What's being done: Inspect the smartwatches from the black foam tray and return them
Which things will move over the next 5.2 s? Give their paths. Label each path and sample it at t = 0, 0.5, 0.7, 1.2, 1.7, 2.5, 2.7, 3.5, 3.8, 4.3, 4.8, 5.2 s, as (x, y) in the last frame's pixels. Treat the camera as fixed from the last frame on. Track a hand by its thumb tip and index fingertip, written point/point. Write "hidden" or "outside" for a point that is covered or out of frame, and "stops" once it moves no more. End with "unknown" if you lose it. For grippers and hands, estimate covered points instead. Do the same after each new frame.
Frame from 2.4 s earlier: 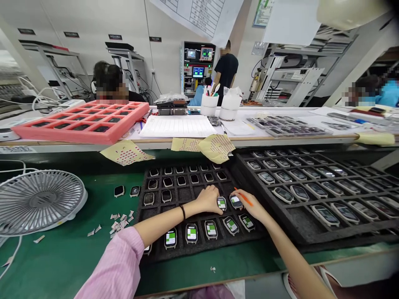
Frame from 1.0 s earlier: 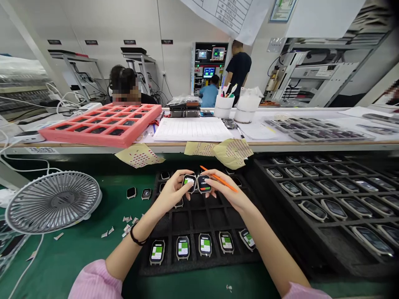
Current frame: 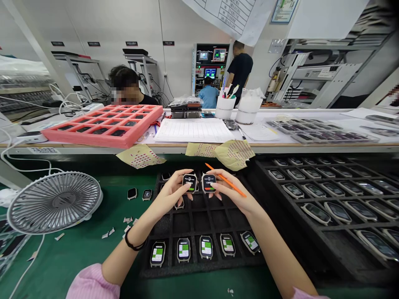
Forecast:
left hand: (192, 183)/(192, 171) (191, 180)/(192, 170) (191, 180)/(192, 171) (196, 187)/(192, 175) (192, 178)/(192, 179) (193, 183)/(193, 172) (193, 182)/(193, 174) (195, 182)/(191, 178) (189, 177)/(192, 175) (193, 178)/(192, 175) (196, 188)/(194, 176) (191, 180)/(195, 173)
right hand: (212, 184)/(207, 175) (208, 187)/(205, 175) (207, 184)/(205, 177) (206, 188)/(204, 177) (204, 181)/(205, 181) (206, 186)/(203, 177) (206, 186)/(204, 179) (204, 184)/(206, 180) (209, 176)/(206, 177) (206, 182)/(205, 176) (204, 190)/(205, 178) (210, 176)/(205, 176)

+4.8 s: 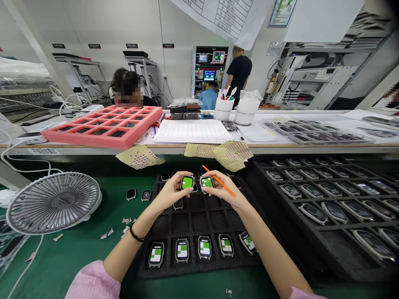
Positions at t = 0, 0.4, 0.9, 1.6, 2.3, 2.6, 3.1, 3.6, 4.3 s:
orange stick tool: (219, 181) (221, 179) (220, 180) (218, 181) (220, 194) (221, 192) (213, 192) (242, 193) (245, 202)
silver smartwatch body: (187, 184) (188, 183) (188, 183) (189, 185) (196, 198) (195, 198) (197, 200) (191, 193) (192, 194)
silver smartwatch body: (208, 184) (208, 183) (208, 183) (203, 185) (203, 195) (202, 196) (203, 198) (199, 192) (199, 193)
left hand: (195, 189)/(193, 177) (190, 181)/(193, 174) (191, 180)/(193, 174) (194, 192)/(194, 175) (196, 202)/(203, 186) (196, 201)/(204, 186) (200, 203)/(205, 189) (193, 200)/(197, 181) (192, 200)/(197, 181)
right hand: (202, 190)/(203, 179) (208, 176)/(204, 177) (204, 184)/(204, 177) (206, 180)/(200, 177) (203, 197)/(193, 188) (202, 200)/(194, 186) (197, 204)/(193, 188) (246, 176)/(223, 200) (239, 188)/(218, 207)

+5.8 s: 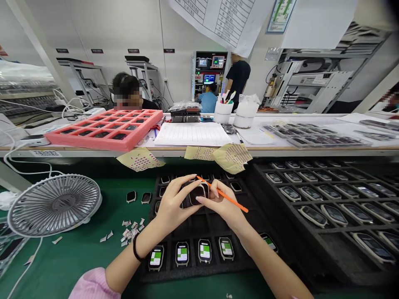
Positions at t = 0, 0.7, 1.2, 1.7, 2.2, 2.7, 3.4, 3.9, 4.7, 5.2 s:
orange stick tool: (223, 194) (222, 192) (225, 188) (227, 204) (193, 259) (187, 254) (219, 193) (216, 183) stops
silver smartwatch body: (196, 194) (195, 191) (193, 187) (197, 206) stops
silver smartwatch body: (204, 190) (204, 188) (210, 184) (213, 204) stops
silver smartwatch body: (156, 257) (156, 257) (156, 257) (156, 257) (157, 256) (160, 253) (180, 200) (187, 188) stops
silver smartwatch body: (182, 253) (182, 253) (182, 253) (182, 253) (181, 255) (175, 256) (202, 200) (201, 187) stops
left hand: (200, 199)/(202, 183) (199, 198)/(194, 175) (196, 195)/(192, 175) (195, 211)/(191, 202) (159, 258)/(159, 250) (162, 265)/(166, 238) (187, 209)/(184, 188) (188, 181)/(189, 180) stops
right hand: (197, 198)/(217, 197) (206, 185)/(217, 194) (210, 183)/(222, 191) (214, 197)/(223, 206) (186, 249)/(185, 258) (180, 244)/(182, 253) (206, 188)/(215, 194) (201, 191)/(214, 184) (201, 184)/(213, 183) (201, 184)/(212, 184)

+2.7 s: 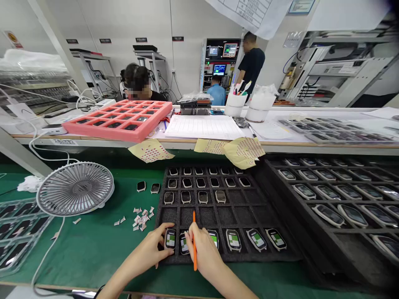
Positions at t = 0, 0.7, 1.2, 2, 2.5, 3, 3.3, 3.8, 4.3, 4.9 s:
orange stick tool: (195, 241) (230, 185) (228, 175) stops
silver smartwatch body: (170, 238) (194, 190) (200, 178) (197, 175) (199, 177) (197, 173) (196, 172) (196, 173) (197, 172) (197, 180)
silver smartwatch body: (185, 242) (215, 191) (214, 179) (211, 177) (211, 178) (211, 178) (209, 177) (210, 177) (210, 177) (213, 182)
left hand: (171, 249)/(174, 226) (198, 199)/(194, 179) (199, 172)/(199, 172) (200, 172)/(198, 172) (200, 173)/(200, 172) (197, 171)/(197, 167) (201, 176)/(196, 167) (198, 172)/(198, 168) (201, 179)/(198, 167) (200, 171)/(198, 175)
right hand: (188, 232)/(190, 240) (218, 180)/(226, 187) (212, 183)/(224, 177) (212, 176)/(223, 176) (212, 176)/(223, 176) (214, 175)/(223, 177) (211, 180)/(221, 177) (211, 178)/(222, 176) (209, 183)/(220, 176) (209, 176)/(222, 176)

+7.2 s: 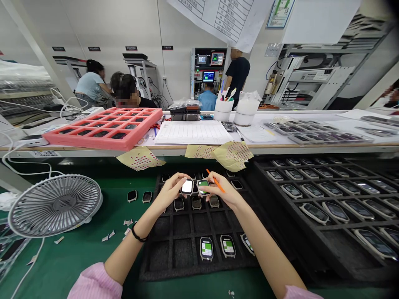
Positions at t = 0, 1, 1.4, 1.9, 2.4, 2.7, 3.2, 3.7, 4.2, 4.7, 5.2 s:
orange stick tool: (216, 182) (216, 179) (217, 179) (216, 180) (217, 179) (215, 180) (216, 180) (211, 186) (219, 190) (213, 191) (220, 184)
silver smartwatch body: (187, 186) (187, 187) (187, 183) (184, 185) (188, 178) (190, 181) (190, 182) (194, 192) (196, 198) stops
silver smartwatch body: (203, 187) (205, 188) (205, 188) (204, 188) (205, 188) (203, 188) (203, 188) (201, 190) (202, 195) (202, 198) (202, 199)
left hand: (190, 177)/(191, 180) (192, 182)/(190, 181) (193, 187)/(189, 178) (188, 175)/(187, 179) (188, 178)/(188, 170) (193, 186)/(192, 172) (195, 190)/(193, 173) (197, 199)/(200, 185) (200, 204)/(204, 188) stops
right hand: (200, 190)/(214, 182) (203, 178)/(213, 184) (203, 178)/(214, 184) (202, 179)/(213, 184) (204, 177)/(213, 183) (204, 177)/(211, 184) (204, 177)/(211, 184) (196, 187)/(207, 190) (204, 198)/(216, 192) (202, 205)/(212, 193) (209, 180)/(209, 189)

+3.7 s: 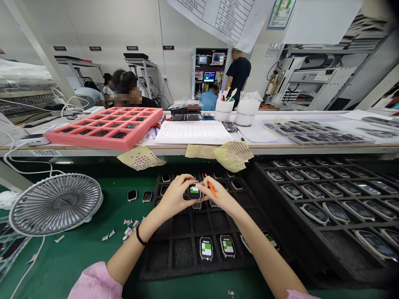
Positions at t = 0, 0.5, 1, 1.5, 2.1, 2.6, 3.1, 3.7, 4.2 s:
orange stick tool: (211, 186) (220, 190) (213, 191) (220, 184) (248, 204) (248, 205) (245, 208) (220, 189) (219, 187)
silver smartwatch body: (194, 192) (196, 198) (196, 201) (194, 200) (193, 201) (195, 199) (195, 201) (192, 194) (194, 191)
silver smartwatch body: (201, 190) (202, 195) (202, 198) (202, 198) (202, 200) (202, 198) (202, 199) (198, 192) (200, 188)
left hand: (197, 199)/(200, 185) (200, 204)/(204, 188) (200, 207)/(206, 189) (198, 205)/(203, 187) (198, 208)/(201, 190) (195, 206)/(202, 188) (197, 207)/(203, 189) (192, 198)/(196, 183) (200, 199)/(201, 176)
right hand: (196, 187)/(207, 189) (204, 198)/(216, 192) (202, 205)/(212, 193) (210, 180)/(209, 188) (246, 188)/(224, 206) (240, 187)/(220, 206) (239, 189)/(219, 210) (203, 182)/(208, 196) (197, 188)/(212, 191)

